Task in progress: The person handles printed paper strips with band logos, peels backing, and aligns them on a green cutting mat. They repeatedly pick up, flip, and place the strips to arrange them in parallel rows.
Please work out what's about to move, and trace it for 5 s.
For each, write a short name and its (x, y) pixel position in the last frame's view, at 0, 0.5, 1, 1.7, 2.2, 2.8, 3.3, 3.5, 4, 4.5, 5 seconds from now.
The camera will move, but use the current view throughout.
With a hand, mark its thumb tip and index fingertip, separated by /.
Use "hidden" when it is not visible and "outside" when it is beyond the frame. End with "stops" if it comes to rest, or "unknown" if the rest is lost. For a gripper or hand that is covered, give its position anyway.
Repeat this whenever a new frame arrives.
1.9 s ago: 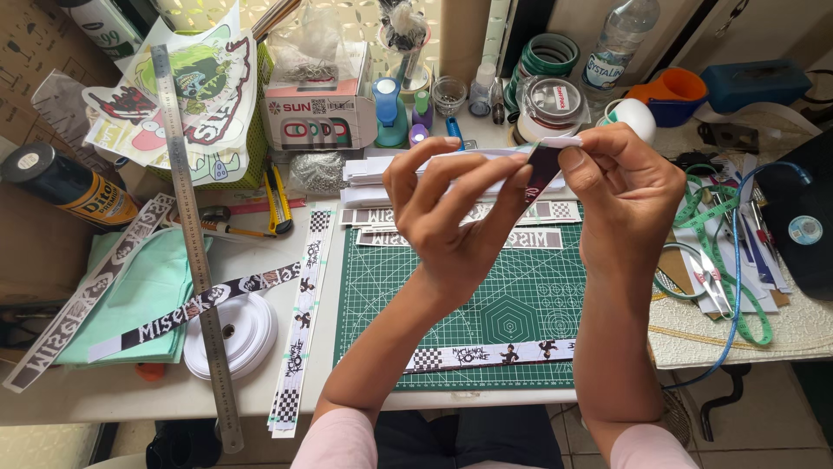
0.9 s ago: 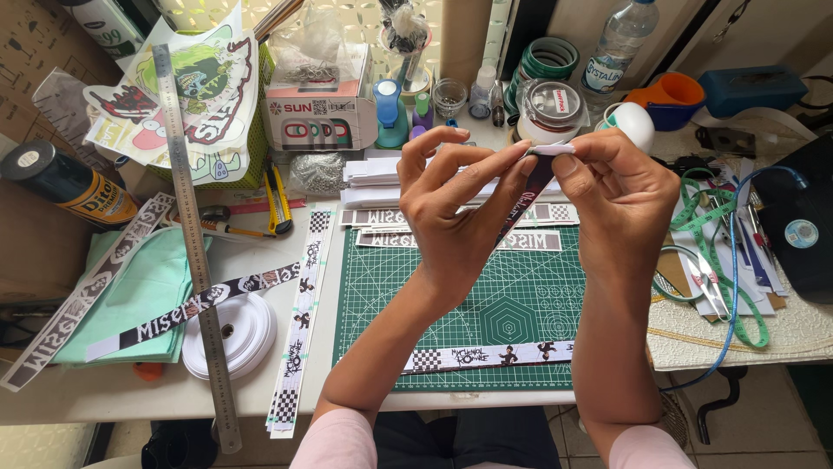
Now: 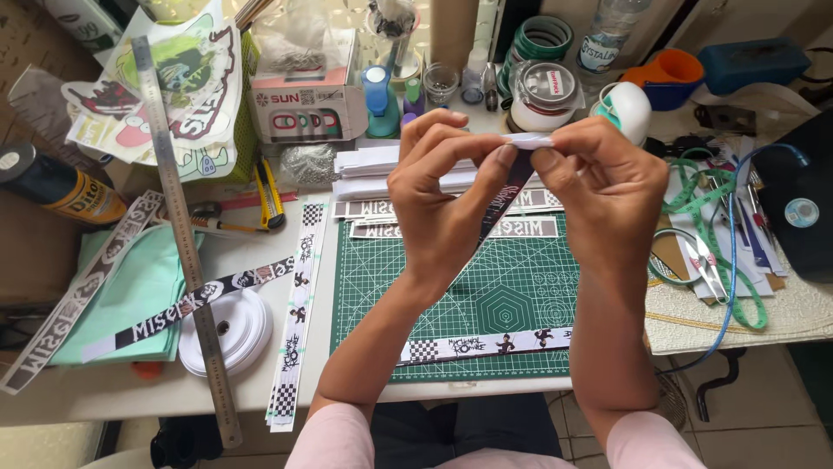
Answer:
dark red and black Slipknot printed strip: (505, 195) (505, 193) (508, 190) (506, 193) (506, 167) (472, 130) (481, 135) (485, 139) (494, 156) (496, 157) (500, 152)
left hand: (509, 150)/(505, 139) (500, 153)/(505, 143) (511, 156)/(507, 138) (515, 160)/(496, 90) (504, 173)/(512, 161) (471, 131)/(474, 118) (478, 137)/(482, 120) (482, 139)/(486, 119) (492, 147)/(496, 128) (492, 150)/(495, 130) (495, 154)/(501, 141)
right hand: (543, 152)/(549, 144) (538, 150)/(546, 145) (539, 150)/(545, 146) (564, 142)/(571, 151) (585, 135)/(586, 105) (504, 161)/(508, 147) (509, 148)/(514, 134) (511, 147)/(516, 128) (507, 151)/(516, 141) (512, 149)/(517, 149) (509, 153)/(513, 154)

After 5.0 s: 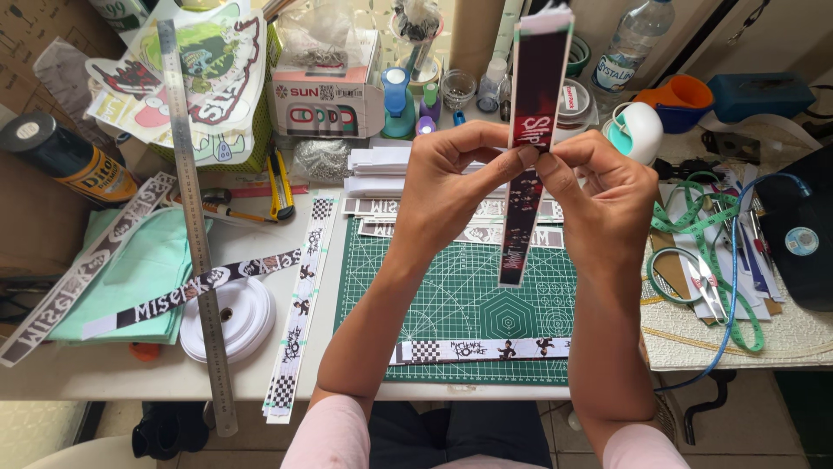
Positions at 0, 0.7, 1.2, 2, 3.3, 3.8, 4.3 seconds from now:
dark red and black Slipknot printed strip: (530, 154) (572, 142) (568, 144) (564, 147) (581, 143) (549, 124) (486, 86)
left hand: (526, 155)/(532, 143) (552, 162)/(531, 155) (535, 153)/(529, 133) (537, 153)/(532, 140) (555, 188)/(560, 171) (540, 180)/(551, 169) (495, 131)/(502, 120)
right hand: (539, 156)/(542, 158) (583, 144)/(591, 157) (577, 141)/(583, 161) (571, 143)/(577, 159) (592, 147)/(596, 157) (593, 140)/(589, 109) (533, 160)/(539, 150)

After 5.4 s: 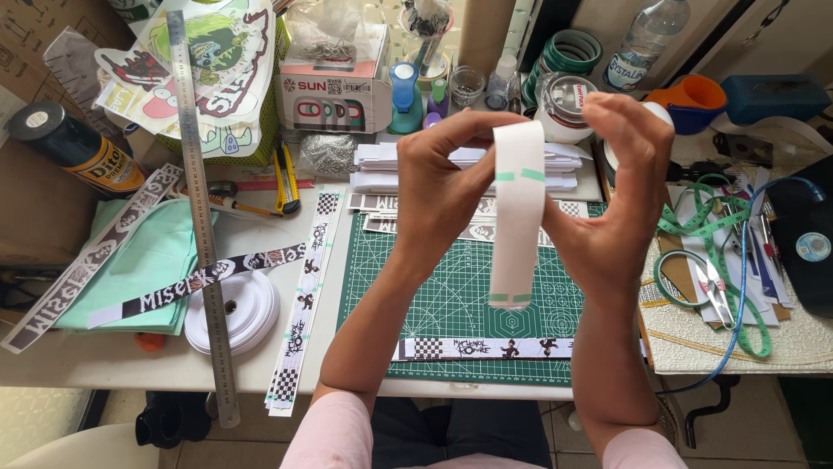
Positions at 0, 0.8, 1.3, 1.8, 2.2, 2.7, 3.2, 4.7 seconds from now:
dark red and black Slipknot printed strip: (518, 195) (554, 108) (498, 108) (507, 104) (514, 106) (526, 113) (502, 150) (466, 300)
left hand: (518, 142)/(525, 120) (543, 178)/(550, 166) (504, 120)/(510, 119) (514, 133)/(518, 118) (520, 137)/(524, 119) (527, 150)/(534, 136) (453, 104)/(454, 88) (463, 305)/(463, 295)
right hand: (509, 187)/(585, 123) (600, 140)/(600, 123) (531, 153)/(537, 134) (540, 147)/(543, 138) (539, 147)/(545, 133) (537, 154)/(548, 147) (538, 179)/(539, 172) (479, 297)/(479, 292)

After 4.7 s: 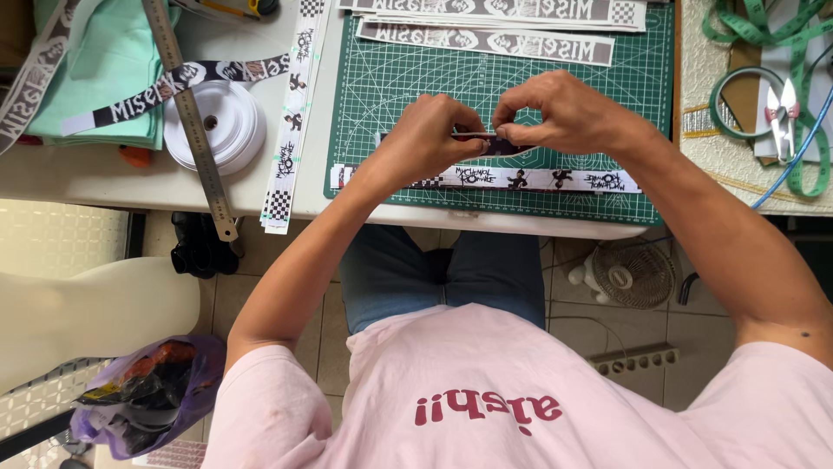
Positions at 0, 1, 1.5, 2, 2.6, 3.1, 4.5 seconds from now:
dark red and black Slipknot printed strip: (484, 141) (511, 121) (510, 119) (510, 119) (511, 121) (514, 121) (507, 118)
left hand: (480, 145)/(481, 134) (497, 121)/(494, 117) (503, 120)/(499, 114) (503, 122)/(501, 116) (502, 121)/(503, 113) (507, 122)/(505, 113) (500, 123)/(491, 116)
right hand: (501, 136)/(502, 131) (524, 173)/(514, 158) (522, 157)/(507, 144) (521, 149)/(506, 138) (517, 143)/(509, 136) (509, 140)/(507, 141) (550, 115)/(524, 122)

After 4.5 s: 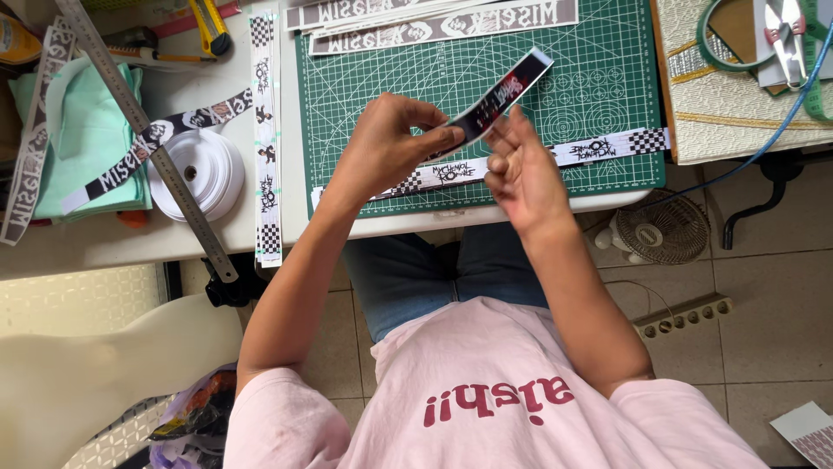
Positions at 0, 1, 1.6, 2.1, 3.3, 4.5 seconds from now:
dark red and black Slipknot printed strip: (469, 126) (523, 63) (527, 58) (533, 73) (536, 91) (539, 92)
left hand: (461, 133)/(453, 127) (510, 80)/(512, 47) (515, 64)/(515, 51) (524, 79)/(525, 60) (532, 110)/(536, 73) (527, 101)/(526, 94)
right hand: (517, 112)/(494, 123) (506, 77)/(510, 81) (548, 122)/(544, 99) (551, 112)/(544, 93) (547, 108)/(543, 107) (539, 110)/(538, 104)

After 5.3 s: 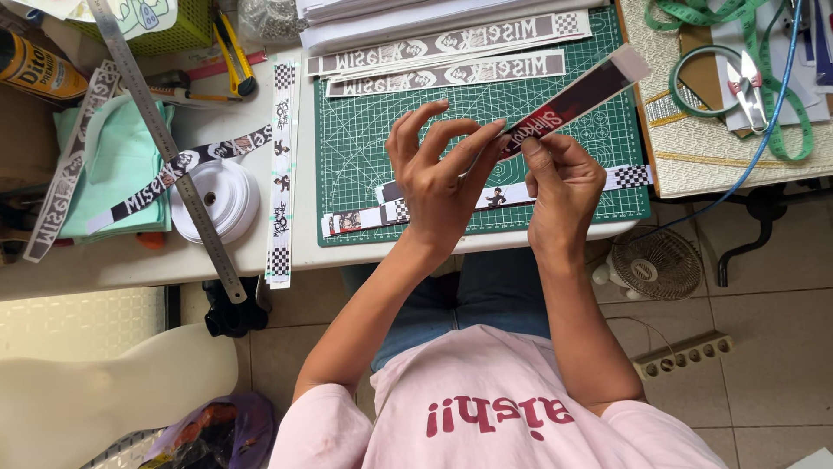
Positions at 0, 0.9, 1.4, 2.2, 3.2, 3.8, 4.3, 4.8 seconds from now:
left hand: (504, 145)/(503, 124) (507, 141)/(502, 132) (509, 140)/(507, 127) (509, 147)/(507, 138) (507, 143)/(505, 131) (556, 108)/(556, 87) (545, 110)/(545, 96) (550, 113)/(546, 98)
right hand: (528, 142)/(528, 144) (525, 145)/(523, 141) (522, 143)/(520, 140) (519, 144)/(521, 141) (545, 130)/(538, 121) (554, 126)/(552, 125) (584, 120)/(583, 110) (588, 116)/(580, 108)

